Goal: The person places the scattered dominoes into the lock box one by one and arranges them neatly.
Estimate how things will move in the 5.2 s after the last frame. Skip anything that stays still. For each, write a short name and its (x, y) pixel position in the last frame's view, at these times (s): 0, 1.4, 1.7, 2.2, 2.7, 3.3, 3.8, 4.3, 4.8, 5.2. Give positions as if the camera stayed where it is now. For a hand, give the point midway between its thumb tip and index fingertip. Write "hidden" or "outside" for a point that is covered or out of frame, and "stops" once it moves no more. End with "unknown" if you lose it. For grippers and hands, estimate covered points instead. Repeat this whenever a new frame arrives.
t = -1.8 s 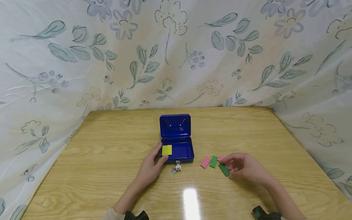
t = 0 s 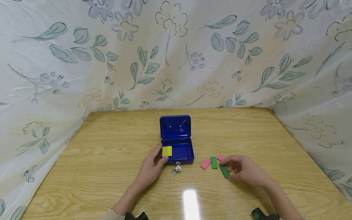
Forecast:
dark green domino: (224, 171) (227, 162) (228, 160) (229, 158) (229, 157) (228, 155) (227, 155) (224, 153) (219, 150) (213, 148)
right hand: (226, 172) (227, 164) (227, 161) (228, 158) (228, 157) (229, 155) (228, 156) (225, 154) (220, 150) (214, 148)

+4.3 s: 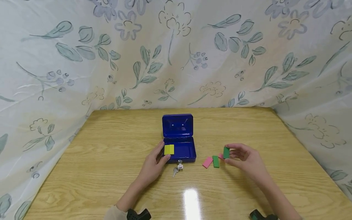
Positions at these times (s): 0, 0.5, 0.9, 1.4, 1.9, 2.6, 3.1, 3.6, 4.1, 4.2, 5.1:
dark green domino: (227, 153) (221, 149) (216, 147) (204, 144) (191, 141) (182, 143) (178, 145) (177, 146) (177, 149) stops
right hand: (228, 154) (222, 150) (216, 148) (205, 144) (191, 142) (183, 144) (178, 146) (178, 147) (177, 149) stops

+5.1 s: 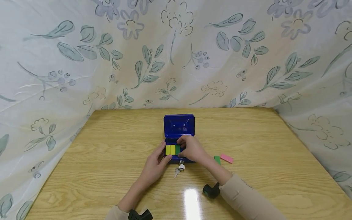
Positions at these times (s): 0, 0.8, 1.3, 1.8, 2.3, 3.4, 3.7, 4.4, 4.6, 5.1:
right hand: (178, 150) (178, 150) (178, 150) (178, 150) (178, 150) (203, 147) (210, 150) (213, 157) (214, 159) (212, 160)

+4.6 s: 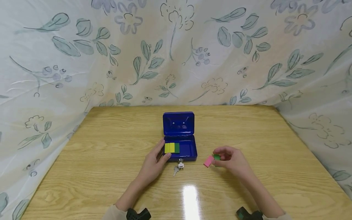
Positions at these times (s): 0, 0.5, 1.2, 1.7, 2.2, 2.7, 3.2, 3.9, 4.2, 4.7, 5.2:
light green domino: (217, 158) (217, 158) (211, 158) (211, 157) (210, 149) stops
right hand: (214, 158) (212, 160) (206, 163) (206, 165) (204, 166) (204, 166) (205, 163) (207, 160) stops

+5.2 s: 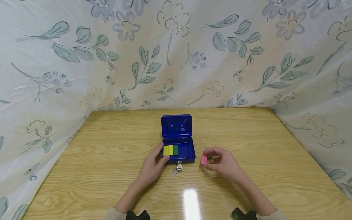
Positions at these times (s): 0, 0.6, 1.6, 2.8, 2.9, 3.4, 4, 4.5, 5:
pink domino: (203, 159) (202, 155) (189, 147) (182, 149) stops
right hand: (205, 161) (203, 156) (189, 148) (183, 150) stops

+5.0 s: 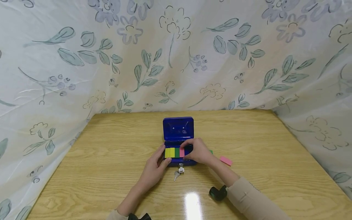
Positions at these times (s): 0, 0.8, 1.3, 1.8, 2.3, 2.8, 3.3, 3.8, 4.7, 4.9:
right hand: (182, 154) (183, 155) (183, 154) (188, 153) (198, 151) (215, 149) (216, 151) (216, 152) (213, 153) (212, 154)

